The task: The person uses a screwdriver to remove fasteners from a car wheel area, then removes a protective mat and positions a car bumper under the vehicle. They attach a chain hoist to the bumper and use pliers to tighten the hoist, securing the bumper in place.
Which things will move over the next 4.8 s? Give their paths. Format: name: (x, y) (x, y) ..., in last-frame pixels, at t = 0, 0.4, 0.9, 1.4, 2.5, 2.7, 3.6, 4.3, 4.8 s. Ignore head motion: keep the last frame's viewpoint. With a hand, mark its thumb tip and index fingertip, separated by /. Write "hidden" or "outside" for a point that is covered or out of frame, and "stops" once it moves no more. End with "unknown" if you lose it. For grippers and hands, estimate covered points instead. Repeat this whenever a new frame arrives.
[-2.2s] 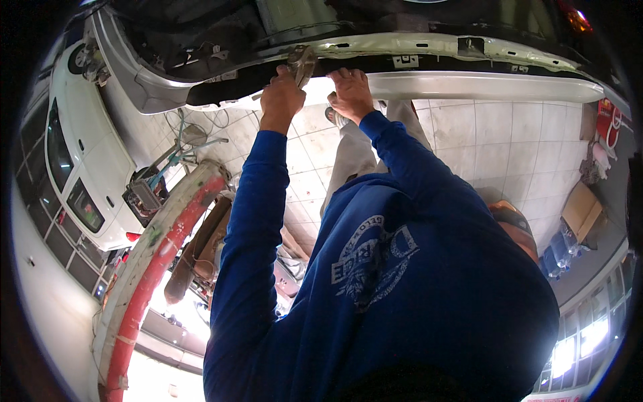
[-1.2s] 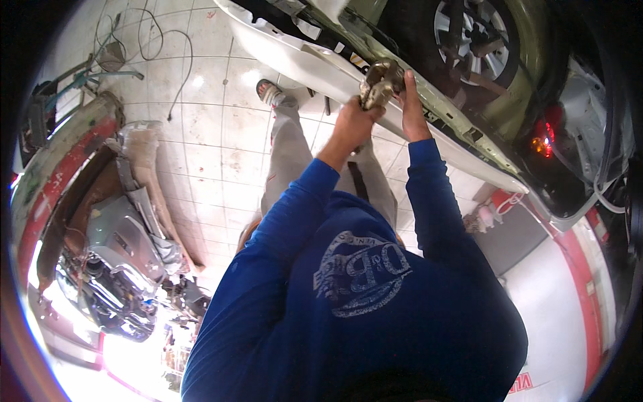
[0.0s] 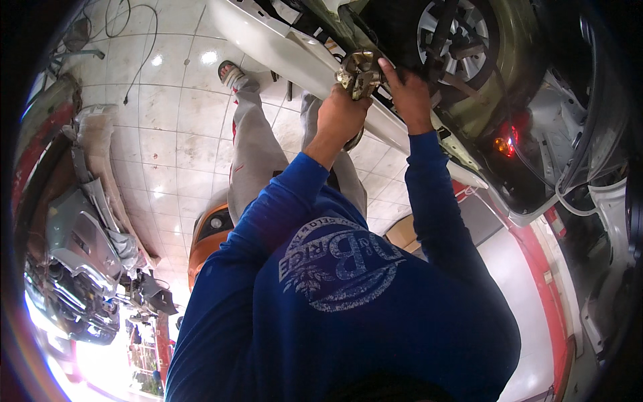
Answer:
metal pull clamp with ring: (359, 75) (361, 75) (357, 74) (349, 73) (338, 81) (338, 83) (344, 115) (342, 114) (338, 111)
left hand: (370, 100)/(347, 96) (370, 101)/(347, 97) (363, 100)/(337, 92) (348, 93)/(336, 90) (336, 106)/(321, 81) (334, 109)/(324, 80) (328, 118)/(314, 119) (313, 107)/(307, 121) (313, 103)/(307, 120)
right hand: (386, 61)/(393, 80) (387, 67)/(390, 78) (378, 70)/(382, 79) (357, 81)/(376, 73) (368, 79)/(368, 73) (375, 84)/(375, 75) (355, 113)/(348, 105) (355, 111)/(353, 108) (352, 108)/(350, 106)

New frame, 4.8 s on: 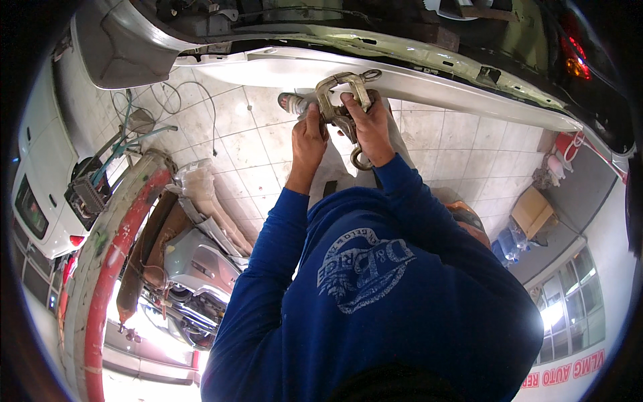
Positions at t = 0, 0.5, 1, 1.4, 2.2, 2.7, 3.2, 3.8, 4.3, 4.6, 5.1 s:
metal pull clamp with ring: (344, 105) (345, 106) (332, 98) (341, 101) (332, 89) (337, 76) (333, 76) (316, 59) (327, 54) (336, 56) (345, 66)
left hand: (315, 109)/(325, 124) (348, 126)/(338, 115) (328, 102)/(337, 108) (337, 102)/(342, 108) (318, 85)/(341, 104) (328, 68)/(345, 82) (330, 70)/(342, 92) (333, 73)/(308, 69) (339, 72)/(305, 66) (353, 86)/(313, 66) (340, 87)/(332, 71)
right hand: (346, 96)/(353, 94) (350, 97)/(351, 84) (339, 86)/(340, 78) (360, 89)/(351, 83) (355, 85)/(358, 57) (361, 91)/(362, 72) (365, 88)/(362, 71) (359, 86)/(353, 73) (353, 81)/(349, 71) (356, 65)/(347, 56) (343, 63)/(345, 64)

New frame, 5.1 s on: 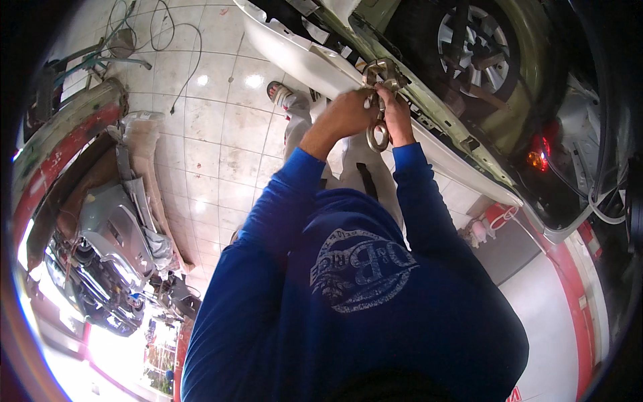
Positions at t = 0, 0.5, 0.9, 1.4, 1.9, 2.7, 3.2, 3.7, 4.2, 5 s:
left hand: (373, 104)/(370, 88) (367, 65)/(361, 63) (364, 65)/(359, 61) (364, 64)/(361, 64) (365, 67)/(364, 67) (297, 131)/(296, 131) (262, 168)/(270, 171) (380, 108)/(369, 105) (382, 98)/(366, 84) (365, 100)/(369, 95)
right hand: (379, 86)/(375, 86) (378, 83)/(381, 79) (374, 81)/(385, 81) (384, 68)/(380, 67) (383, 74)/(375, 73) (377, 77)/(371, 86) (372, 72)/(369, 78) (367, 68)/(359, 76) (374, 69)/(365, 74) (380, 77)/(371, 78)

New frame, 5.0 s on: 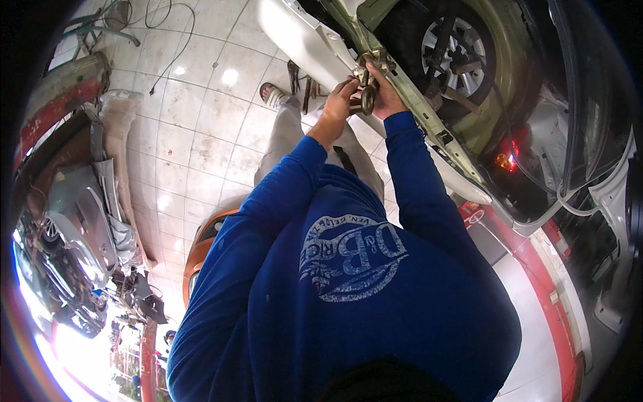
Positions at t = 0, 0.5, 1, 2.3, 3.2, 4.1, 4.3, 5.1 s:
left hand: (356, 83)/(358, 81) (353, 62)/(367, 63) (353, 57)/(366, 58) (196, 180)/(198, 182) (234, 203)/(234, 201) (192, 211)/(193, 207) (188, 208)/(190, 204) (191, 201)/(192, 197)
right hand: (372, 64)/(363, 66) (394, 97)/(377, 105) (389, 128)/(381, 133) (347, 159)/(348, 167) (359, 188)/(361, 184) outside outside (304, 207)/(295, 207)

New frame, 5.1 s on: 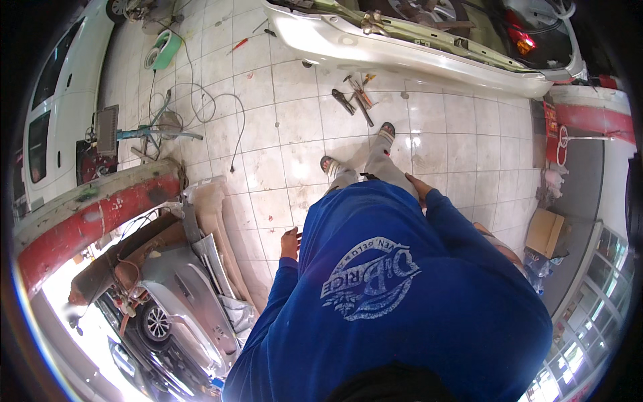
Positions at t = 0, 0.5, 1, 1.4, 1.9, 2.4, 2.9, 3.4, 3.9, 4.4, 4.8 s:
dark locking pliers: (343, 100) (343, 100) (343, 100) (343, 100) (343, 100) (334, 104) (320, 122) (323, 82) (364, 69) (369, 60) (355, 63)
left hand: (298, 228)/(297, 227) (286, 211)/(287, 212) (300, 224)/(300, 225) (319, 196)/(318, 201) (343, 181)/(330, 186) (310, 181)/(296, 181) (322, 174)/(310, 175) (329, 104)/(337, 115) (342, 86)/(350, 103) (345, 93)/(339, 105) (333, 96)/(333, 113)
right hand: (404, 173)/(399, 186) (401, 160)/(406, 164) (397, 161)/(402, 168) (388, 158)/(396, 154) (362, 138)/(371, 135) (341, 119)/(350, 110) (330, 140)/(336, 142) (339, 114)/(336, 115) (378, 84)/(365, 93) (372, 69)/(352, 71) (360, 71)/(342, 74)

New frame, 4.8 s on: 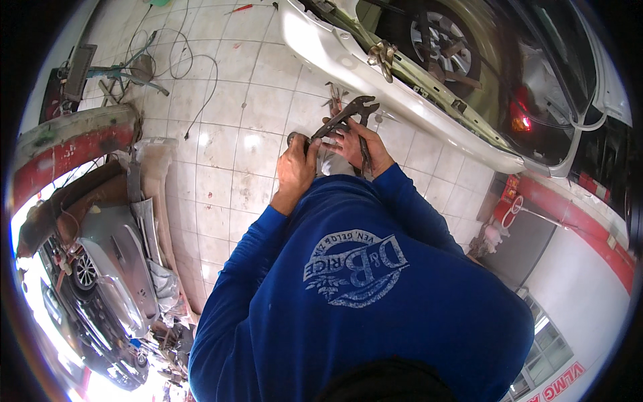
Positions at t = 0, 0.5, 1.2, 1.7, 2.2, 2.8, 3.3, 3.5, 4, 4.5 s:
dark locking pliers: (350, 115) (347, 110) (353, 75) (363, 63) (365, 62) (373, 61) stops
left hand: (313, 135)/(306, 148) (312, 134)/(305, 150) (332, 100)/(328, 118) (344, 92)/(343, 110) (359, 83)/(351, 93) (367, 89)/(355, 94) (367, 82)/(356, 98) (365, 88)/(357, 103) (367, 79)/(357, 98) (365, 79)/(356, 96)
right hand: (352, 118)/(332, 110) (350, 113)/(330, 107) (356, 82)/(333, 78) (363, 80)/(340, 80) (372, 76)/(350, 73) stops

